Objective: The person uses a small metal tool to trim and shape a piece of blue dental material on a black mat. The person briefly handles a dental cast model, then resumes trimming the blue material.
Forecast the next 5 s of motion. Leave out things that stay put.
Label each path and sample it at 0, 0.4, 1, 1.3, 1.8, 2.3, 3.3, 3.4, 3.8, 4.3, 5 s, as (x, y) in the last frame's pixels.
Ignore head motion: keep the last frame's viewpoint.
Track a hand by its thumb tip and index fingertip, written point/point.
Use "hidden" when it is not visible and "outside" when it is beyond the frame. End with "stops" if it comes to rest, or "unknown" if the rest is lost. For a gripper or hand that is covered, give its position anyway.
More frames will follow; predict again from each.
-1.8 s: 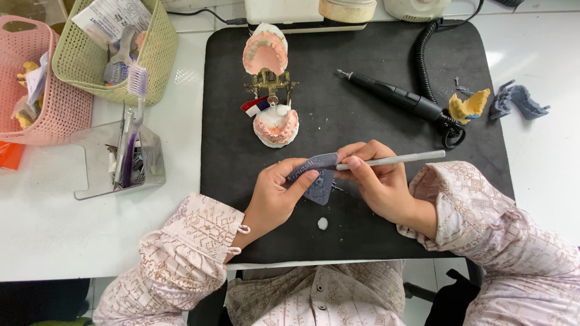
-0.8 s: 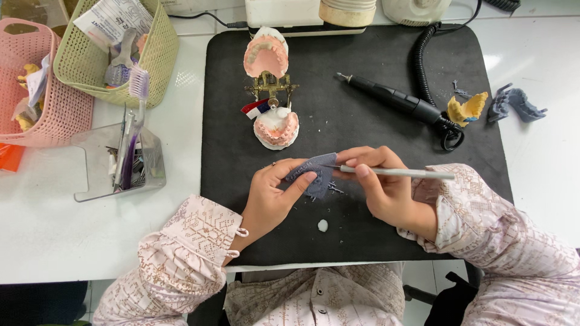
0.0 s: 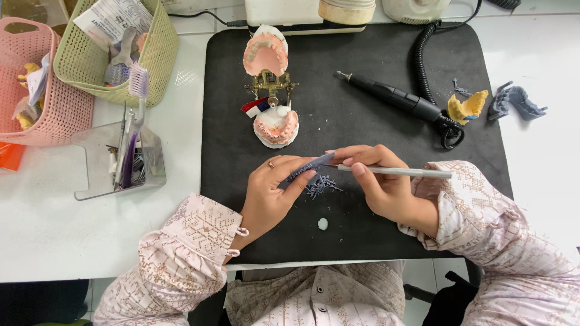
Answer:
silver craft knife: (390, 170) (389, 165) (389, 165) (390, 164) (389, 161) (386, 165) (383, 160) (383, 160) (382, 162) stops
left hand: (312, 173)/(312, 160) (313, 173)/(313, 160) (314, 174)/(314, 160) (313, 173)/(313, 160) (319, 184)/(318, 162) (319, 182)/(314, 175) (321, 180)/(314, 168) (321, 182)/(313, 169) (321, 183)/(314, 169) (320, 179)/(313, 169) (314, 178)/(314, 165)

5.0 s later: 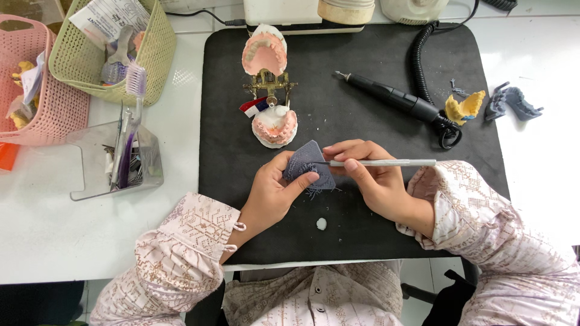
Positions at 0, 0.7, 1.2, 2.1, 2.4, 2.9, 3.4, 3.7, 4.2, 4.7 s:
blue-gray dental resin plate: (309, 166) (310, 167) (312, 171) (316, 169) (321, 176) (323, 166) (324, 168) (323, 166) (325, 166) (322, 162)
silver craft knife: (376, 163) (378, 163) (377, 161) (391, 160) (371, 181) (375, 172) (374, 172) (371, 173) (372, 172) (378, 168)
left hand: (313, 178)/(313, 164) (314, 176)/(313, 169) (317, 180)/(315, 172) (317, 179)/(310, 166) (319, 182)/(317, 169) (312, 177)/(315, 152) (312, 174)/(316, 164) (315, 167)/(312, 159) (313, 168)/(315, 159) (260, 135)/(270, 127)
right hand: (351, 161)/(341, 160) (352, 161)/(343, 161) (351, 162)/(342, 165) (369, 149)/(356, 138) (338, 177)/(340, 168) (342, 166)/(346, 158) (341, 167)/(345, 159) (338, 168)/(341, 158) (340, 166)/(343, 157) (346, 161)/(350, 154)

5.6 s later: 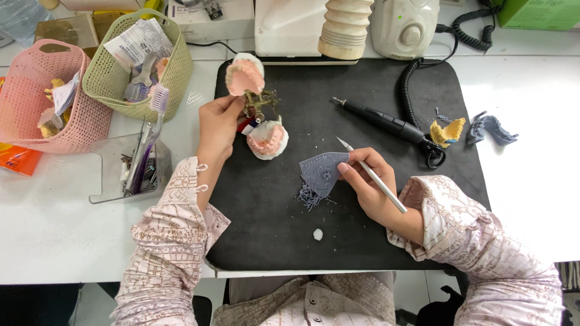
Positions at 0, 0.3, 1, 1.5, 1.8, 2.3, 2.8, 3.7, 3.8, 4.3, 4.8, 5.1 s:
silver craft knife: (372, 175) (369, 174) (368, 174) (367, 173) (366, 173) (367, 174) (366, 172) (356, 158) (350, 162) (331, 174) stops
dental cast model on brass articulator: (257, 104) (249, 100) outside outside outside outside outside outside outside (258, 201) (310, 183) (318, 191)
red, blue and white paper booklet: (247, 125) (237, 123) outside outside outside (10, 213) (8, 214) (10, 228) outside (247, 226) (297, 205) (300, 211)
left hand: (242, 98)/(250, 98) (230, 93)/(237, 90) outside outside outside outside outside outside outside (208, 170)/(244, 165) (280, 151)/(305, 155) (289, 161)/(309, 169)
right hand: (344, 167)/(344, 162) (341, 168)/(341, 162) (338, 168)/(339, 162) (337, 167)/(338, 161) (337, 167)/(339, 161) (338, 168)/(339, 162) (336, 166)/(338, 159) (347, 152)/(333, 134) (348, 156)/(329, 138) (343, 183)/(341, 167) (337, 230)/(339, 227) (341, 235)/(345, 213)

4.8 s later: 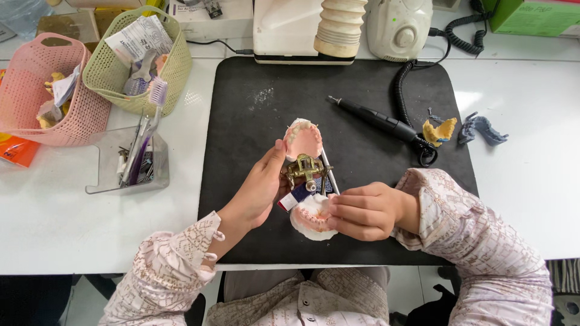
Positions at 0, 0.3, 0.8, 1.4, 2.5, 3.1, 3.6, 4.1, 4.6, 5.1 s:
dental cast model on brass articulator: (307, 175) (314, 182) (326, 179) (328, 176) (317, 181) (253, 128) (267, 135) (250, 132) (245, 133) (242, 142)
green plastic basket: (137, 63) (137, 63) (137, 63) (137, 63) (137, 63) (137, 63) (137, 63) (137, 63) (166, 52) (220, 20)
red, blue and white paper booklet: (294, 197) (296, 204) hidden hidden (337, 210) (324, 210) stops
left hand: (279, 143)/(302, 149) (287, 154)/(307, 163) (296, 162)/(320, 176) (301, 169)/(319, 160) (324, 216)/(310, 150) (274, 154)/(236, 103) (283, 162)/(250, 110) (272, 158)/(219, 113) (268, 155)/(212, 114) (268, 164)/(205, 122)
right hand: (332, 221)/(334, 218) (336, 225)/(340, 203) (345, 212)/(348, 182) (351, 196)/(355, 174) (338, 202)/(344, 182) (342, 169)/(341, 165) (334, 159)/(333, 156) (210, 91)/(184, 41) (193, 70)/(190, 53) (240, 70)/(251, 64)

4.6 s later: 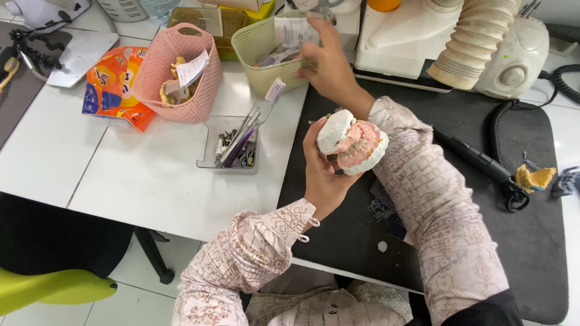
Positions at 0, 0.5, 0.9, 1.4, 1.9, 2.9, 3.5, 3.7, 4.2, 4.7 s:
dental cast model on brass articulator: (351, 143) (364, 154) (369, 161) (388, 139) (383, 112) (385, 114) (377, 117) (374, 114) (347, 84) (326, 67)
green plastic basket: (279, 56) (358, 37) (387, 111) (363, 126) (362, 128) (367, 129) (370, 127) (371, 126) (349, 97) (327, 82)
left hand: (367, 168)/(325, 120) (369, 177)/(321, 127) (364, 190)/(311, 140) (366, 177)/(322, 127) (355, 145)/(358, 91) (371, 138)/(362, 98) (359, 174)/(352, 146) (349, 154)/(349, 142) (333, 116)/(334, 108) (308, 98)/(313, 78)
right hand: (298, 75)/(301, 60) (358, 85)/(375, 81) (388, 148)/(393, 151) (371, 166)/(380, 170) (359, 170)/(367, 167) (356, 171)/(369, 162) (369, 164)/(382, 150) (384, 157)/(392, 139) (392, 148)/(400, 132) (399, 143)/(402, 133)

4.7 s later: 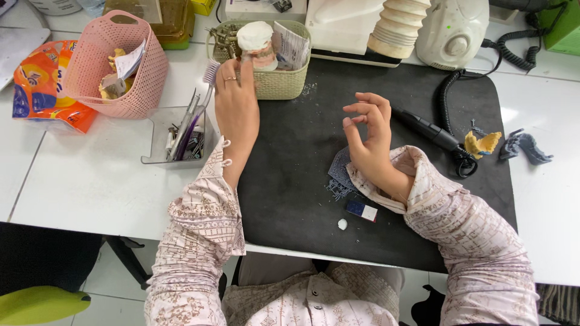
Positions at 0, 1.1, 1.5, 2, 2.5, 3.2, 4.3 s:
blue-gray dental resin plate: (341, 169) (341, 169) (341, 169) (341, 169) (341, 169) (341, 169) (370, 183)
silver craft knife: (386, 155) (386, 155) (386, 155) (386, 155) (386, 155) (386, 155) (390, 144)
dental cast model on brass articulator: (250, 43) (217, 33) (224, 28) stops
green plastic basket: (260, 61) (222, 43) (228, 42) stops
left hand: (254, 82)/(255, 60) (257, 81)/(265, 59) (360, 200)/(371, 159) (356, 205)/(368, 161) (296, 88)/(287, 76) (247, 78)/(251, 69) (363, 205)/(359, 157)
right hand: (347, 121)/(348, 111) (505, 89)/(512, 77) (382, 163)/(381, 149) (373, 221)/(384, 216) (383, 173)/(388, 169) (385, 152)/(391, 148) (389, 151)/(379, 142)

